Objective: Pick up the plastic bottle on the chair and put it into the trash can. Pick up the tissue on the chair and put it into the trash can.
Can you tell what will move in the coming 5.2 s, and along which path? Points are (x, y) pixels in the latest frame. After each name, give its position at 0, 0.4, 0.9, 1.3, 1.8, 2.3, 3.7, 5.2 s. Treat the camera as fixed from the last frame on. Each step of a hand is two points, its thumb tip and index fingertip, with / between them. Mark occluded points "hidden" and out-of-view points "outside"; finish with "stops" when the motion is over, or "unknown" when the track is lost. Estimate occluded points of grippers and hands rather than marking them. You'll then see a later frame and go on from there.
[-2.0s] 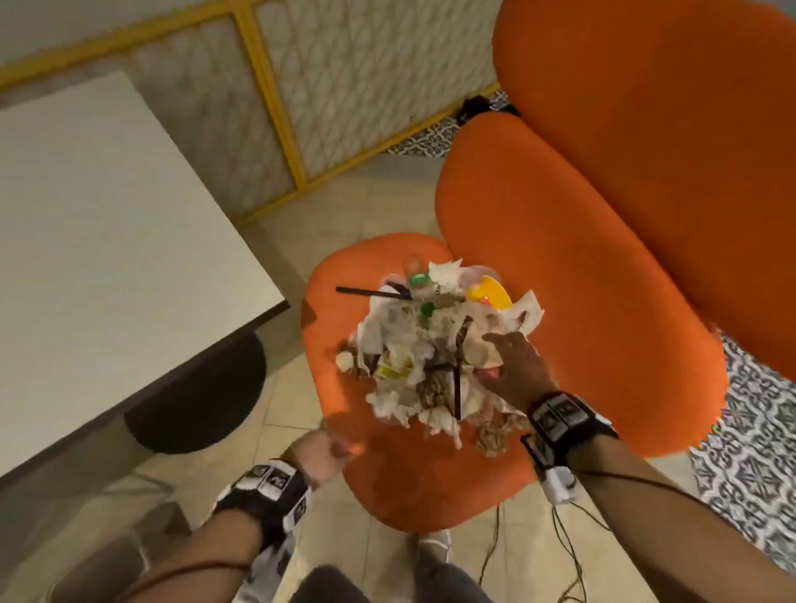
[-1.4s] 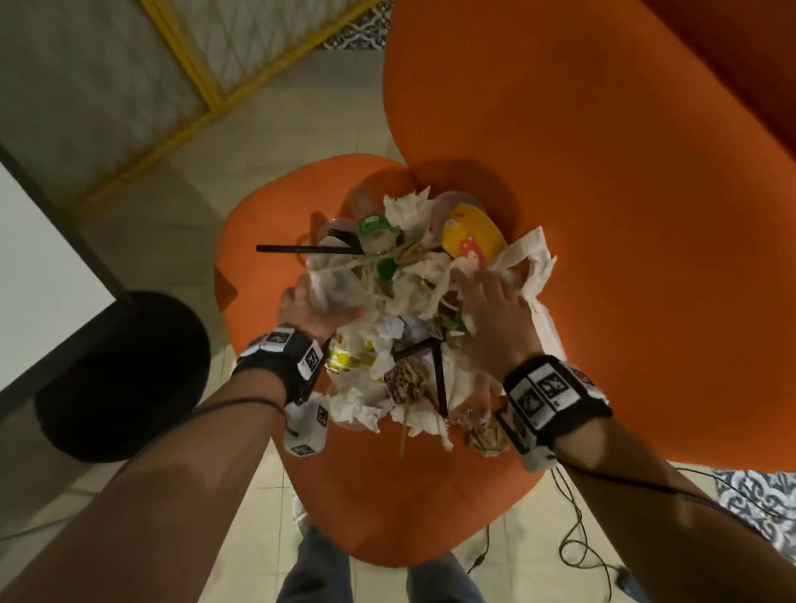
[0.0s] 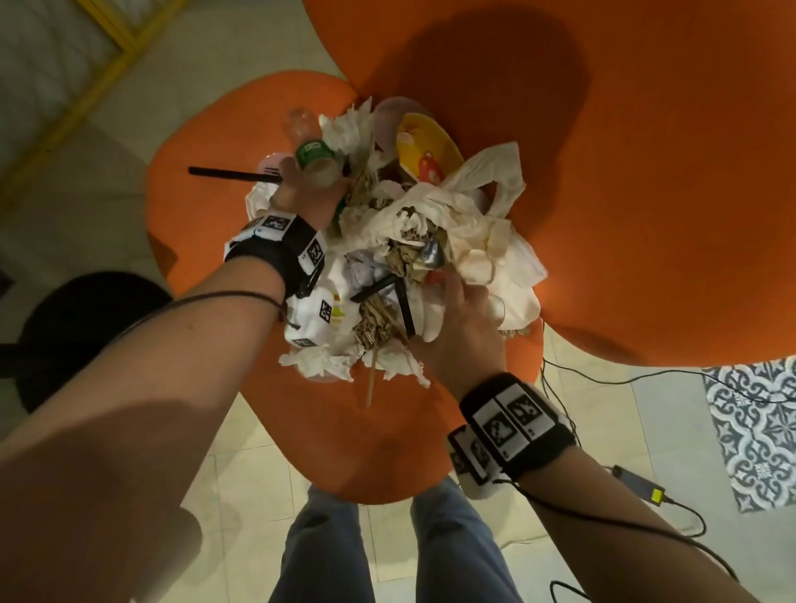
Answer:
clear bottle with green cap: (316, 157) (300, 133) (52, 179) outside outside hidden hidden (72, 571)
clear bottle with red label: (433, 298) (470, 246) (302, 259) (22, 536) outside outside hidden hidden
crumpled white tissue wad: (276, 241) (276, 241) (276, 241) (276, 241) hidden hidden (289, 237) (262, 270)
long white tissue: (491, 236) (464, 179) (442, 243) stops
left hand: (351, 170)/(300, 166) (298, 149)/(271, 125) (69, 168)/(47, 167) outside outside outside (327, 251)/(278, 247) (278, 290)/(235, 289)
right hand: (401, 337)/(445, 267) (440, 252)/(473, 208) (244, 230)/(280, 173) outside outside outside (396, 258)/(404, 179) (396, 302)/(379, 264)

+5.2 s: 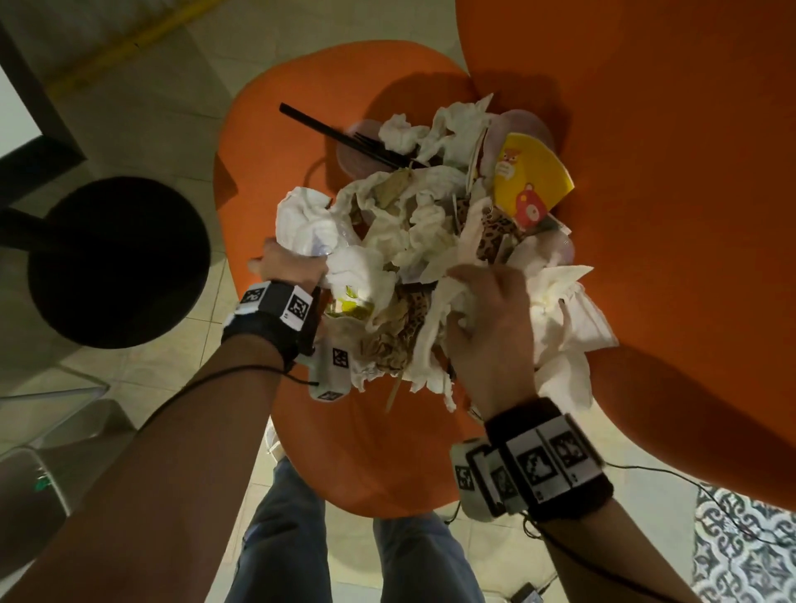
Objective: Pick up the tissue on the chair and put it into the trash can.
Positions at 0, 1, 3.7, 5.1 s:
crumpled white tissue wad: (317, 234) (334, 324) outside outside
long white tissue: (562, 323) (543, 314) outside (52, 502)
left hand: (326, 259)/(282, 244) (364, 337)/(320, 312) outside outside
right hand: (460, 318)/(451, 272) (432, 321)/(435, 287) outside outside

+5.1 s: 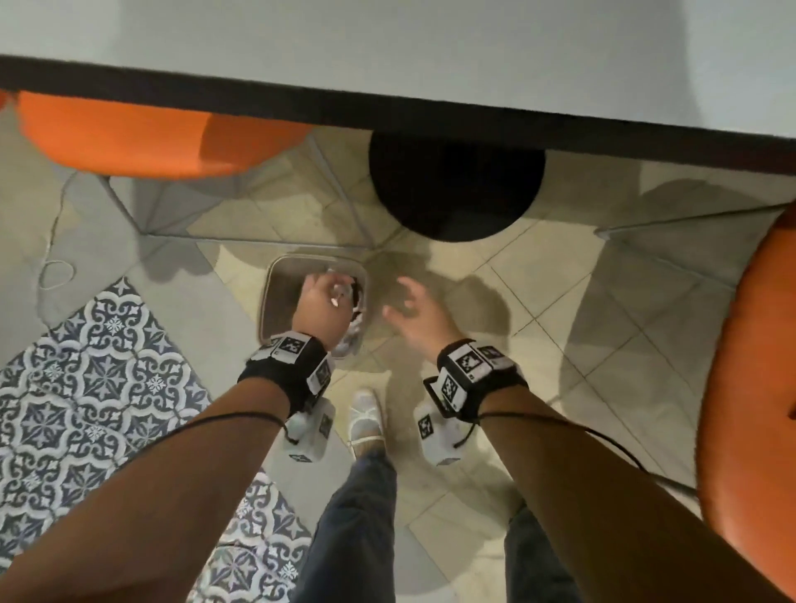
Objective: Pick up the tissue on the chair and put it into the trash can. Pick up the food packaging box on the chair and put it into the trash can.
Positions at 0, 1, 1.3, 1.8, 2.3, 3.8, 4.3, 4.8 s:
yellow striped food carton with black spoon: hidden outside outside outside outside outside (773, 481) (767, 477)
left hand: (340, 299)/(349, 285) outside outside outside outside outside outside outside
right hand: (384, 307)/(397, 276) outside outside outside outside outside outside outside

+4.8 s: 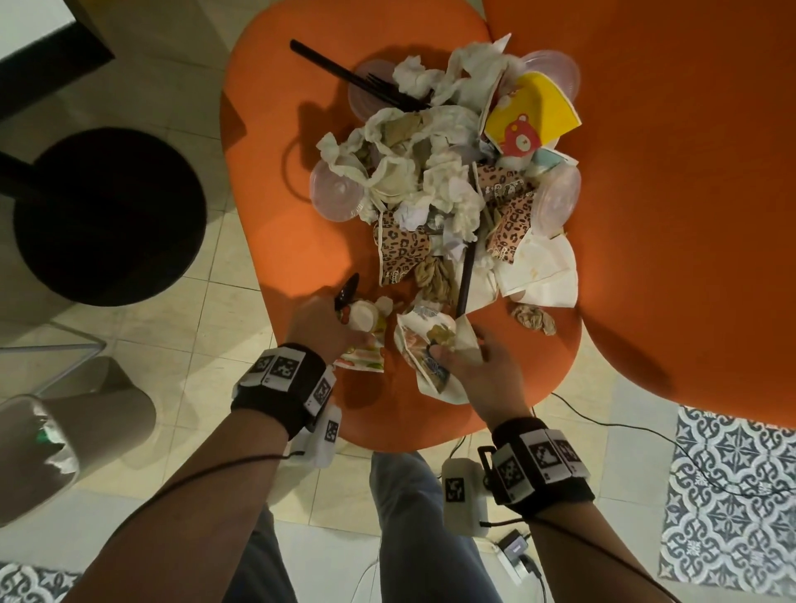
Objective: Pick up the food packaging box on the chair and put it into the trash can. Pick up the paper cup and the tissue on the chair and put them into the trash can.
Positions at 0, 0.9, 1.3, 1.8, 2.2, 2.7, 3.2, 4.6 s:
yellow striped food carton with black spoon: (362, 332) (162, 351) outside outside (25, 468) (60, 463) stops
white printed food carton: (435, 351) (254, 318) (36, 430) (49, 442) (44, 436) stops
leopard-print paper cup with tissue: (402, 247) (402, 247) (402, 247) (402, 247) (402, 247) (402, 247) (398, 230) (348, 181)
flattened white paper cup: (542, 270) (542, 270) (542, 270) (542, 270) (542, 270) (542, 270) (542, 263) (529, 253)
left hand: (376, 334)/(346, 290) (146, 349)/(143, 347) outside outside outside (232, 314)/(230, 308) (441, 204)/(370, 195) (382, 187)/(330, 164)
right hand: (431, 348)/(452, 331) (189, 344)/(207, 317) outside outside outside (297, 285)/(285, 275) (530, 268)/(589, 267) (520, 259)/(570, 242)

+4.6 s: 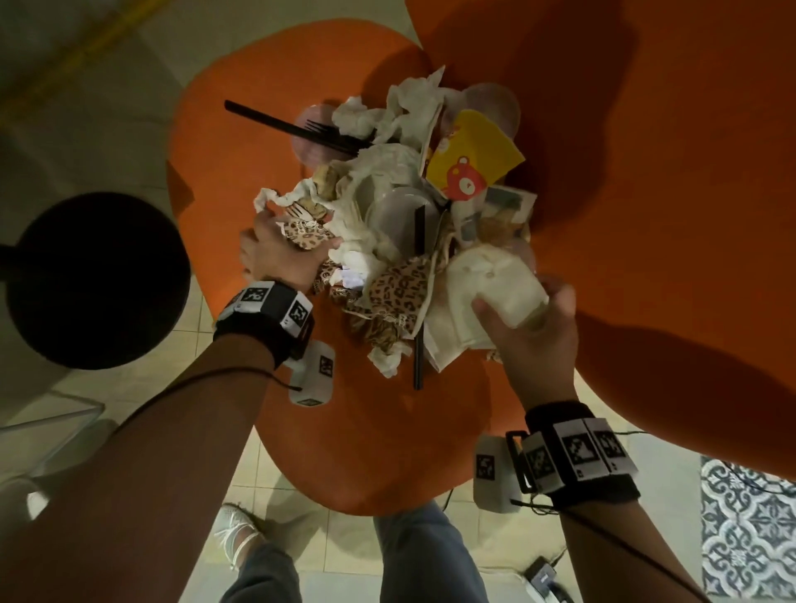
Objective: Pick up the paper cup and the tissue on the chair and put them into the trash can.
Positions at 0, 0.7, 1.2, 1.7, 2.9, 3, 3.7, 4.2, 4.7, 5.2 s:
leopard-print paper cup with tissue: (306, 229) (284, 234) (352, 274) (354, 265) (153, 253) (114, 271) outside outside (19, 548) (22, 544)
flattened white paper cup: (493, 288) (499, 264) (493, 265) (500, 262) (405, 250) (374, 258) (29, 438) outside (49, 518) (46, 525)
left hand: (334, 235)/(280, 218) (309, 228)/(283, 226) (379, 279)/(368, 268) (381, 278)/(361, 259) (177, 245)/(58, 236) (128, 269)/outside outside outside outside outside
right hand: (478, 302)/(531, 275) (463, 282)/(514, 274) (461, 284)/(514, 253) (474, 280)/(535, 252) (371, 273)/(437, 225) (338, 287)/(404, 233) outside outside outside outside

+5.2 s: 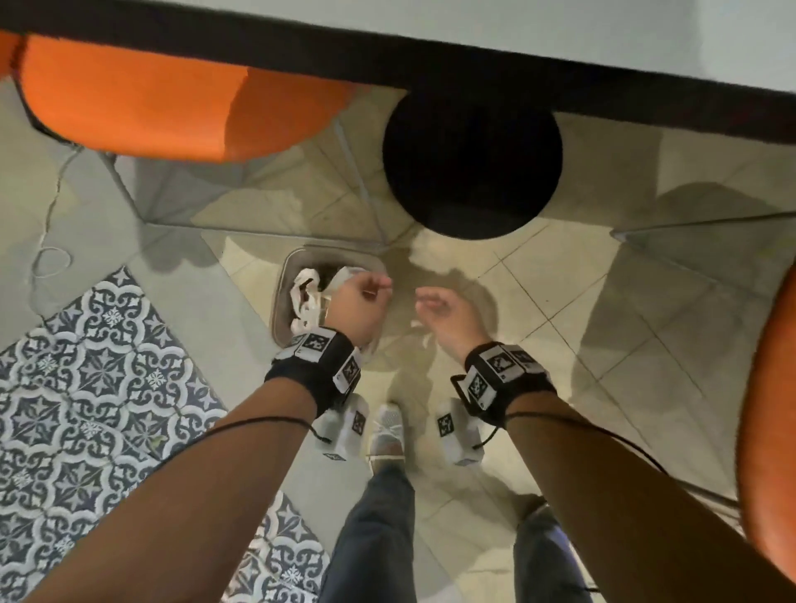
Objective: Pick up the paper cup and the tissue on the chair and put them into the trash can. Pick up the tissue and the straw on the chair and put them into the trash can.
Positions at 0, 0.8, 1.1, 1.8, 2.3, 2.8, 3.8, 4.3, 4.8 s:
left hand: (386, 293)/(391, 286) outside outside outside outside outside outside outside outside
right hand: (417, 304)/(415, 292) outside outside outside outside outside outside outside outside

